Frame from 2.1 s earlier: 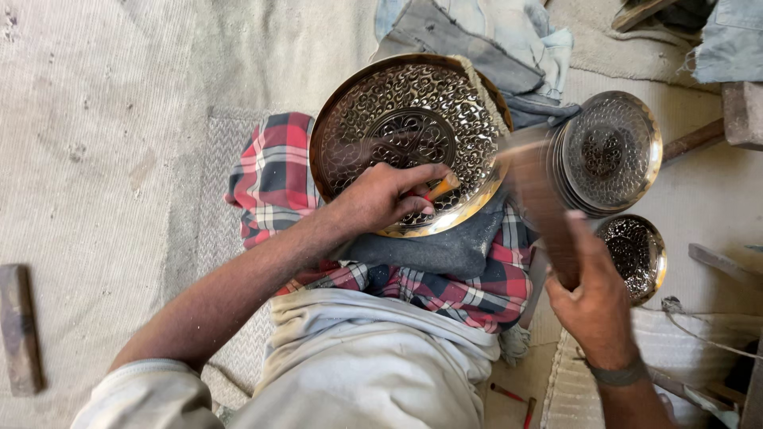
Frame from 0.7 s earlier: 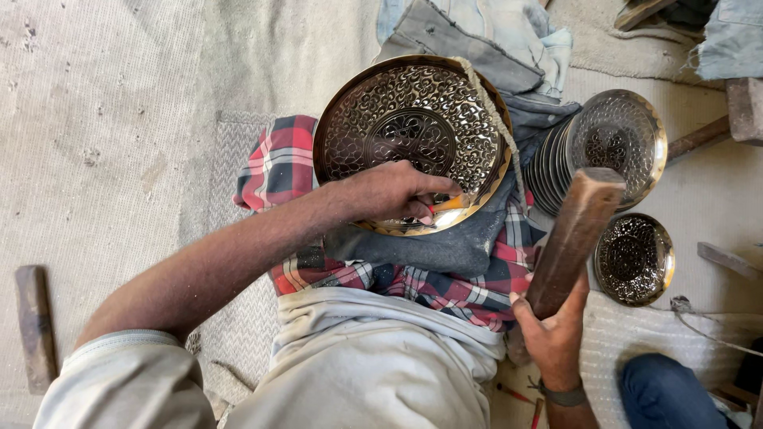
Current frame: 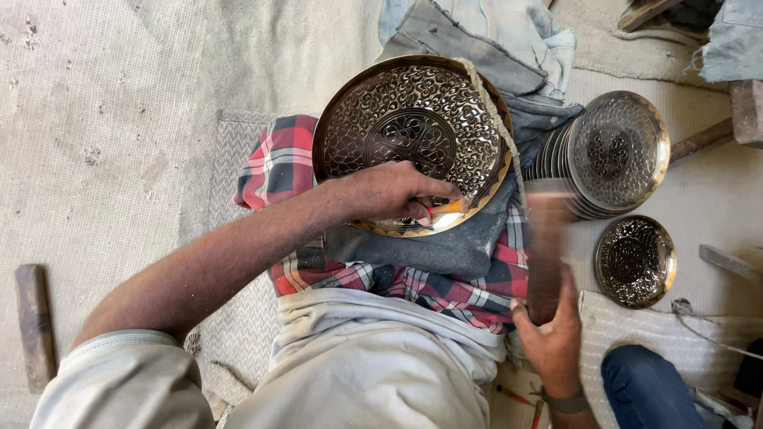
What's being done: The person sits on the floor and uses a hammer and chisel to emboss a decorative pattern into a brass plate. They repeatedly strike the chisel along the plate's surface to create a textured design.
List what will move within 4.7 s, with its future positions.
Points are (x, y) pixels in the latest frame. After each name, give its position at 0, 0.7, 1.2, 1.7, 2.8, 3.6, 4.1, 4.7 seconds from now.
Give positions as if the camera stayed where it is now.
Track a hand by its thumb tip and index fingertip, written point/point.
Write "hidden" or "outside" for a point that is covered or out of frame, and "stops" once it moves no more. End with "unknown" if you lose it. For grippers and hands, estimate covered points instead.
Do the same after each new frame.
wooden striking stick: (545, 262) (520, 273) (550, 284) (517, 228) (494, 191) (444, 183) (523, 167) (538, 187)
small orange-handled chisel: (440, 210) (438, 213) (432, 218) (342, 188) (355, 186) (355, 179) (344, 166) (411, 160)
left hand: (427, 224)/(461, 196) (424, 228)/(460, 202) (413, 232)/(451, 213) (360, 198)/(335, 174) (368, 197)/(343, 167) (366, 193)/(348, 165) (364, 175)/(343, 152) (410, 182)/(414, 141)
right hand: (519, 304)/(568, 259) (511, 316)/(542, 273) (514, 310)/(559, 275) (491, 269)/(539, 219) (508, 188)/(430, 152) (493, 218)/(439, 149) (515, 219)/(541, 148) (538, 227)/(557, 170)

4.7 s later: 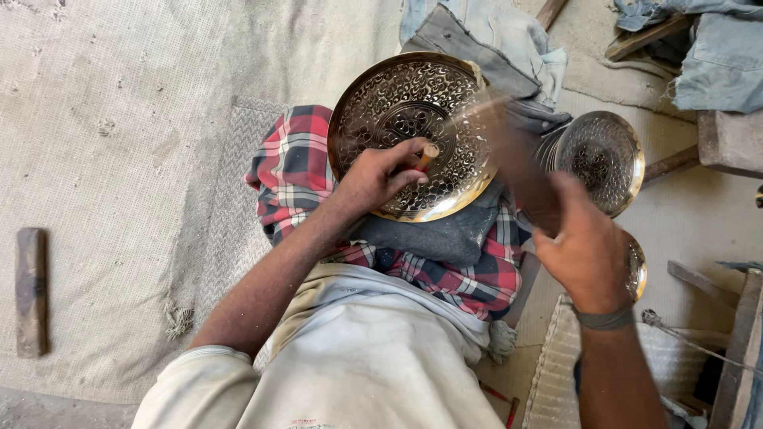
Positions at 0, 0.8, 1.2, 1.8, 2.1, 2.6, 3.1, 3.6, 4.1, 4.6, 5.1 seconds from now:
wooden striking stick: (536, 191) (531, 203) (540, 212) (585, 198) (537, 219) (538, 219) (545, 216) (580, 213) (569, 211) (539, 226) (525, 238)
small orange-handled chisel: (424, 160) (421, 163) (436, 168) (442, 168) (439, 172) (442, 170) (443, 170) (444, 176) stops
left hand: (422, 180)/(428, 142) (423, 178)/(431, 139) (433, 186)/(449, 152) (436, 187)/(453, 155) (435, 187)/(454, 153) (437, 186)/(457, 153) (437, 188)/(458, 153) (436, 195)/(458, 160) (441, 192)/(461, 160) (439, 194)/(463, 161) (442, 193)/(467, 163)
right hand: (535, 228)/(555, 176) (540, 224)/(542, 176) (546, 232)/(562, 192) (532, 228)/(568, 184) (544, 243)/(550, 198) (534, 251)/(559, 205) (531, 251)/(565, 207) (533, 241)/(556, 221) (532, 243)/(563, 208) (529, 252)/(556, 212) (529, 267)/(547, 227)

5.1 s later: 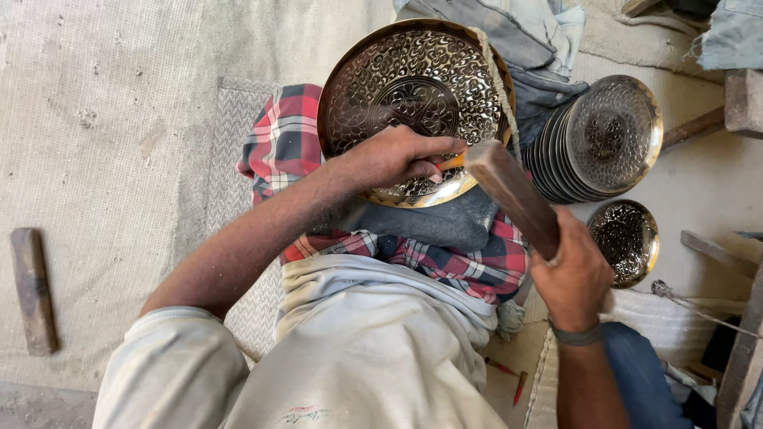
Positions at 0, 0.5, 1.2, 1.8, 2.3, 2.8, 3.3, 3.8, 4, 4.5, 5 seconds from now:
wooden striking stick: (534, 220) (580, 224) (534, 228) (543, 235) (522, 239) (514, 239) (528, 239) (514, 242) (514, 243) (535, 237) (524, 227)
small orange-handled chisel: (447, 164) (449, 176) (448, 176) (448, 178) (448, 180) (440, 187) (439, 186) (438, 187) (438, 189) (439, 180) (440, 180)
left hand: (444, 178)/(470, 144) (438, 187)/(468, 161) (440, 192)/(467, 164) (439, 185)/(470, 162) (435, 190)/(465, 166) (425, 201)/(462, 176) (430, 200)/(460, 175) (428, 191)/(458, 176) (427, 193)/(458, 177) (426, 194)/(457, 165) (429, 195)/(458, 167)
right hand: (538, 250)/(558, 209) (546, 247)/(584, 214) (533, 251)/(551, 217) (529, 257)/(558, 219) (521, 268)/(540, 229) (517, 271)/(536, 232) (522, 262)/(546, 222) (515, 271)/(535, 230) (513, 268)/(534, 230) (518, 264)/(547, 224) (525, 254)/(539, 213)

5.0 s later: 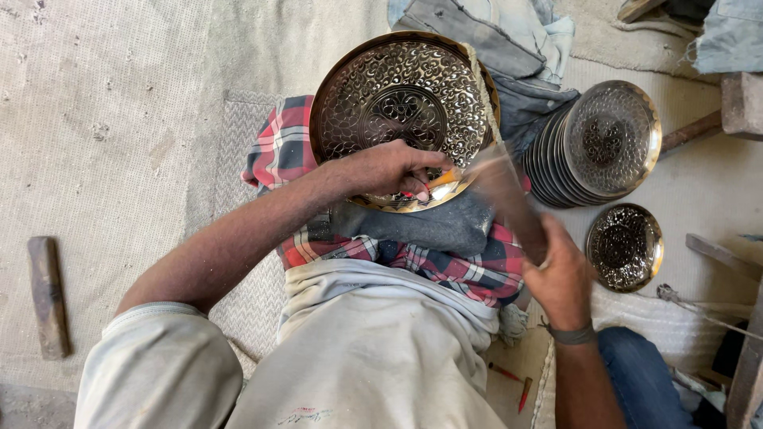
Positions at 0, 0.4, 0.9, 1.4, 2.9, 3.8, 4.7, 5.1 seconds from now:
wooden striking stick: (525, 226) (522, 235) (518, 237) (548, 206) (547, 191) (554, 116) (575, 206) (538, 214)
small orange-handled chisel: (438, 181) (437, 183) (435, 182) (436, 171) (431, 168) outside (453, 155) (452, 155)
large engraved brass plate: (405, 122) (405, 122) (405, 122) (405, 122) (405, 122) (433, 113) (420, 107) (420, 107)
left hand: (427, 196)/(455, 168) (426, 199)/(457, 173) (423, 197)/(455, 173) (429, 187)/(449, 152) (421, 182)/(444, 152) outside (447, 175)/(476, 138) (447, 172)/(476, 138)
right hand: (526, 254)/(539, 213) (526, 264)/(541, 221) (522, 267)/(537, 226) (526, 237)/(555, 195) (536, 226)/(559, 189) (499, 161)/(549, 113) (529, 240)/(560, 207) (535, 242)/(565, 208)

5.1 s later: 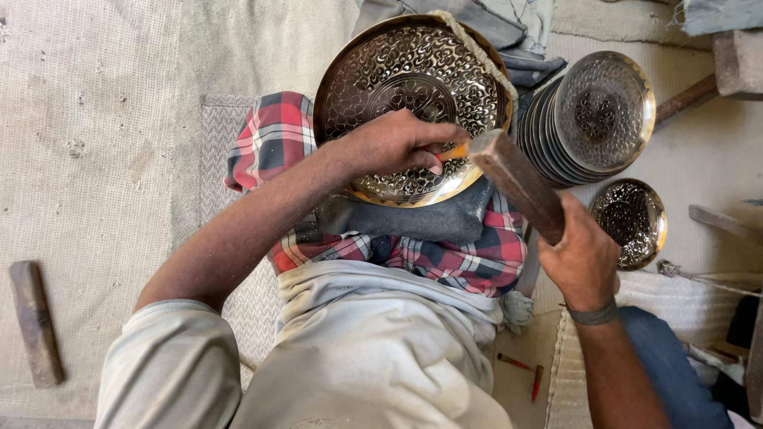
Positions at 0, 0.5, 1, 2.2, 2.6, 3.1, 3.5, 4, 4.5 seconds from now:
wooden striking stick: (539, 205) (577, 195) (560, 199) (571, 181) (564, 187) (541, 198) (612, 155) (538, 188) (538, 192)
left hand: (446, 171)/(471, 135) (443, 170)/(474, 138) (444, 166)/(473, 134) (439, 171)/(457, 132) (436, 169)/(459, 132) (437, 165)/(456, 128) (433, 169)/(448, 132) stops
right hand: (538, 233)/(565, 197) (537, 232)/(568, 192) (547, 227)/(576, 200) (544, 220)/(567, 176) (539, 226)/(560, 182) (542, 219)/(566, 180) (543, 200)/(579, 157) (540, 213)/(564, 163) (540, 219)/(559, 172)

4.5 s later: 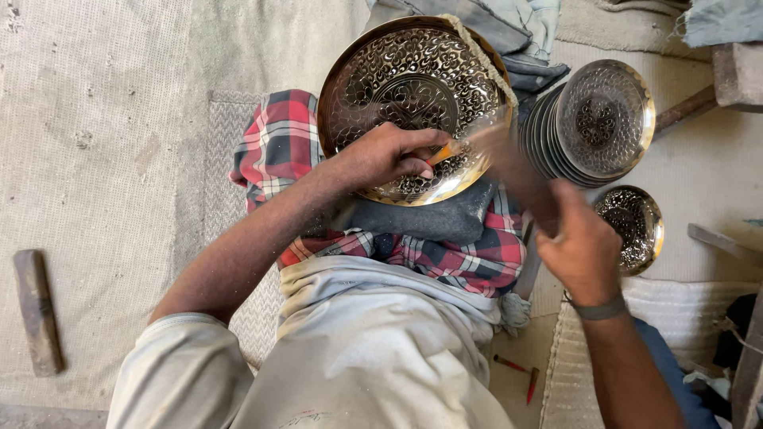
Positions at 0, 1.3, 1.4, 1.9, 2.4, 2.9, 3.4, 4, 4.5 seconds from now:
wooden striking stick: (539, 200) (495, 146) (482, 150) (507, 127) (483, 119) (476, 128) (501, 119) (539, 134) (519, 161)
small orange-handled chisel: (441, 155) (366, 163) (366, 162) (373, 160) (369, 152) (374, 148) (382, 142) (411, 140) (411, 142)
left hand: (432, 177)/(450, 139) (382, 177)/(357, 154) (381, 175)/(358, 151) (385, 170)/(363, 145) (383, 168)/(366, 144) (386, 166)/(369, 139) (392, 156)/(379, 129) (413, 160)/(415, 123) (413, 162)/(418, 125)
right hand: (541, 227)/(560, 181) (481, 195)/(505, 131) (490, 184)/(495, 126) (502, 128)/(474, 94) (508, 149)/(479, 106) (506, 155)/(474, 106) (507, 164)/(512, 102) (527, 187)/(535, 131) (520, 196)/(532, 143)

